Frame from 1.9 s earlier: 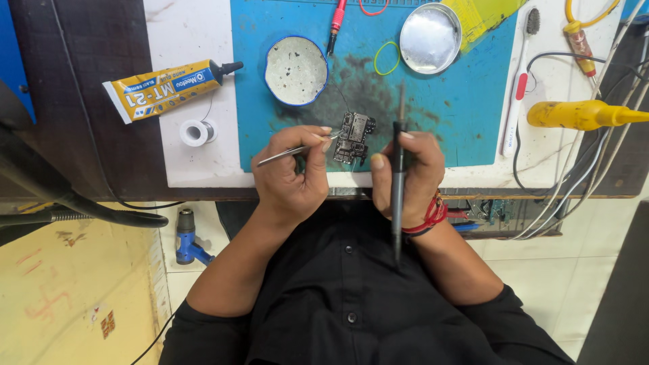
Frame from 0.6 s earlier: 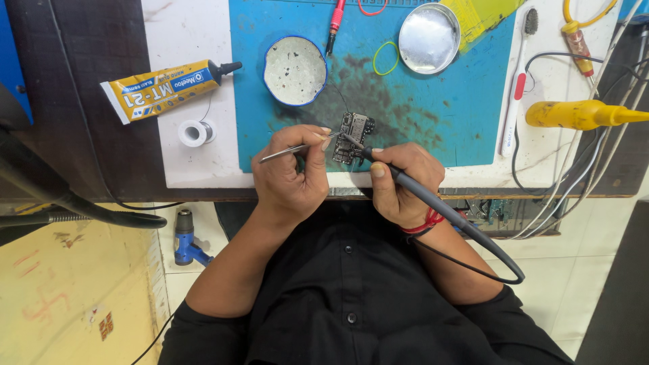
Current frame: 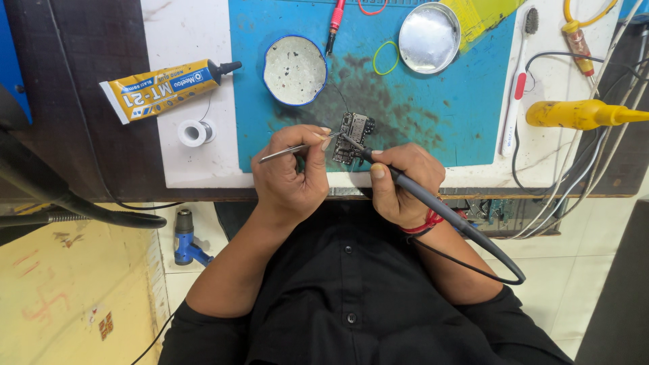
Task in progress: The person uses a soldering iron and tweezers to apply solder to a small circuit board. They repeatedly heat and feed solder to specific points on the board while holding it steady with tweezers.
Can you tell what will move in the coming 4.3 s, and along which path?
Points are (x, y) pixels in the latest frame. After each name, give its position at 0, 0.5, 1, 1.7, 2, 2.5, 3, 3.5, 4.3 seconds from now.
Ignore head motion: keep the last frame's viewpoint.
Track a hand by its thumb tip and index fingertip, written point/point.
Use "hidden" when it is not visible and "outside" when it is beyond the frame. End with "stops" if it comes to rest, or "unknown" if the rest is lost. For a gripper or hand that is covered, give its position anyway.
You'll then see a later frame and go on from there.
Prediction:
grey and black soldering iron: (404, 180) (404, 182) (368, 157) (364, 141) (389, 162) (388, 165) stops
metal tweezers: (296, 149) (297, 150) (282, 141) (265, 127) (256, 140) (250, 137) (248, 135) (248, 135) (253, 137)
small circuit board: (353, 138) (353, 138) (334, 128) (322, 116) (310, 128) stops
left hand: (323, 137)/(313, 135) (323, 137)/(313, 136) (313, 128)/(301, 127) (300, 113)/(285, 109) (295, 125)/(280, 125) (291, 122)/(273, 119) (287, 119)/(272, 119) (287, 119)/(269, 117) (293, 123)/(275, 120)
right hand: (375, 159)/(381, 157) (377, 162)/(383, 158) (355, 138)/(356, 115) (337, 128)/(355, 101) (365, 142)/(377, 125) (359, 145)/(361, 138) stops

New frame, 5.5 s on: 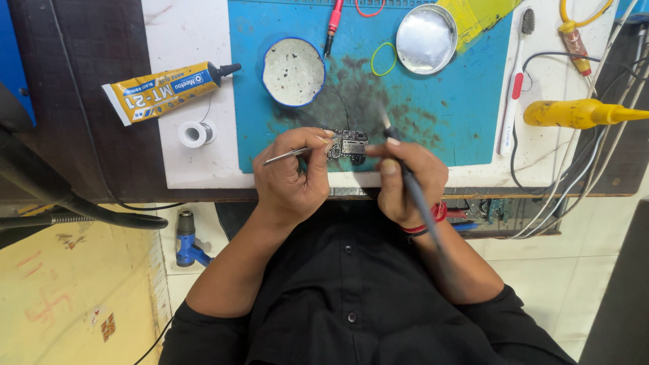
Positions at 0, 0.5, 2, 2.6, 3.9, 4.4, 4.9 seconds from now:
grey and black soldering iron: (409, 178) (384, 160) (433, 165) (431, 166) stops
metal tweezers: (297, 152) (305, 151) (309, 147) stops
small circuit board: (349, 146) (355, 116) (355, 123) stops
left hand: (328, 140)/(315, 139) (333, 139)/(320, 138) (341, 135)/(330, 135) stops
right hand: (386, 155)/(389, 137) (353, 155)/(377, 124) (408, 149)/(410, 141) (405, 147)/(404, 146) stops

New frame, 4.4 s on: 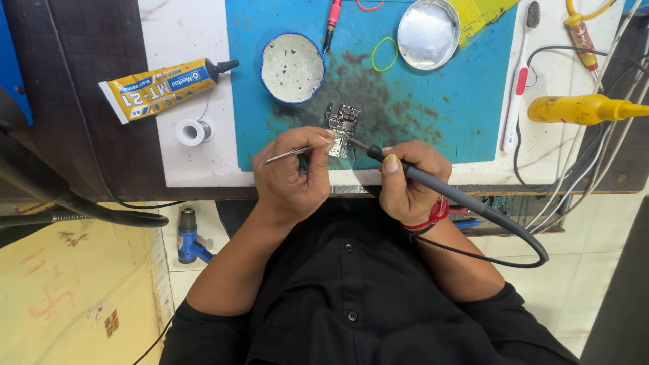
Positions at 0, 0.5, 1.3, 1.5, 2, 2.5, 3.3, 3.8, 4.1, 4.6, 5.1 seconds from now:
grey and black soldering iron: (416, 173) (416, 173) (417, 172) (415, 172) (418, 171) (422, 168) (422, 170) (421, 168) (420, 168) (423, 170) (378, 155)
right hand: (390, 153)/(392, 156) (392, 153)/(391, 154) (391, 152)/(391, 155) (391, 153)/(390, 154) (393, 150)/(390, 151) (397, 148)/(395, 149) (399, 150)/(397, 149) (396, 148)/(395, 149) (396, 148)/(393, 149) (399, 150)/(398, 149) (340, 157)/(367, 119)

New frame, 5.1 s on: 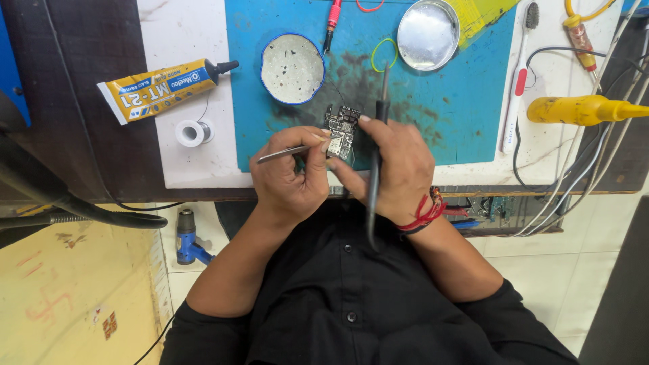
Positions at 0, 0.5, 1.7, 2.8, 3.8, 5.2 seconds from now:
grey and black soldering iron: (377, 157) (375, 154) (403, 163) (409, 175) stops
right hand: (338, 159)/(365, 120) (337, 159)/(364, 121) (383, 148)/(401, 127) (380, 156)/(386, 149) (377, 157)/(383, 150) (384, 156)/(387, 146)

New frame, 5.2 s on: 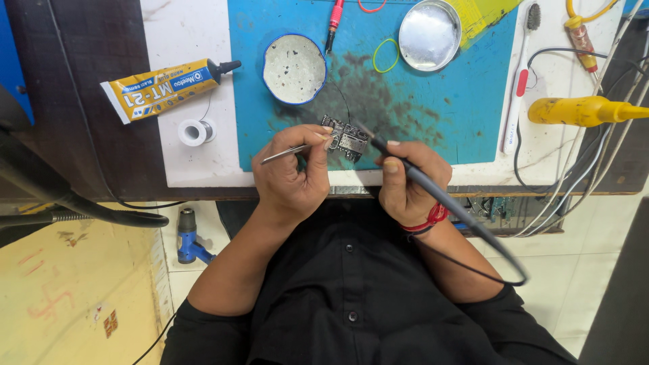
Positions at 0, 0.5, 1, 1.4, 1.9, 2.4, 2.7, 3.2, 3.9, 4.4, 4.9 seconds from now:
grey and black soldering iron: (413, 172) (375, 160) (367, 154) (377, 143) (414, 170) (419, 188) stops
metal tweezers: (296, 149) (289, 145) (275, 144) (279, 141) (303, 153) (303, 155) (307, 160) stops
small circuit board: (346, 138) (341, 124) (341, 129) (351, 125) stops
left hand: (326, 136)/(315, 135) (319, 133)/(307, 130) (303, 133)/(286, 130) (310, 132)/(291, 127) (337, 145)/(325, 143) stops
right hand: (390, 154)/(393, 143) (349, 151)/(363, 123) (349, 157)/(355, 116) (339, 147)/(374, 103) (393, 149)/(400, 140) (394, 169)/(401, 165) stops

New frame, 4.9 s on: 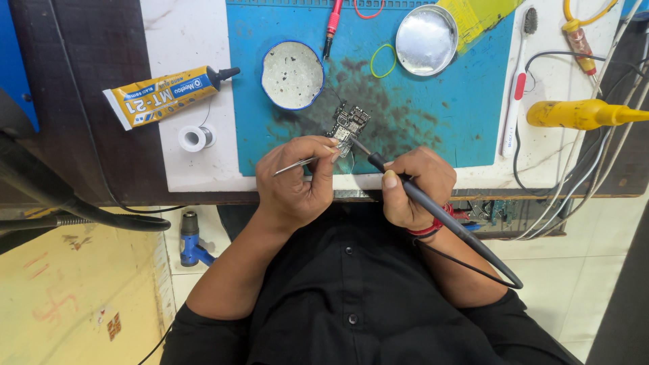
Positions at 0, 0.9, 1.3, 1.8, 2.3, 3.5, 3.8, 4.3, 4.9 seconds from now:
grey and black soldering iron: (412, 190) (413, 192) (412, 192) (412, 192) (413, 191) (417, 193) (419, 192) (382, 166) (419, 181)
metal tweezers: (304, 161) (305, 162) (305, 162) (304, 162) (304, 161) (305, 162) (305, 162) (288, 160) (296, 156)
left hand: (335, 147)/(323, 149) (336, 149)/(324, 151) (336, 148)/(324, 150) (336, 149)/(324, 151) (336, 148)/(324, 150) (337, 149)/(323, 151) (336, 149)/(323, 151) (323, 147)/(307, 145) (327, 144)/(314, 141)
right hand: (387, 169)/(394, 169) (388, 172)/(395, 172) (388, 173)/(395, 173) (388, 173)/(395, 173) (388, 172)/(395, 172) (391, 171)/(397, 172) (395, 166)/(398, 161) (360, 148)/(369, 124) (398, 166)/(403, 154)

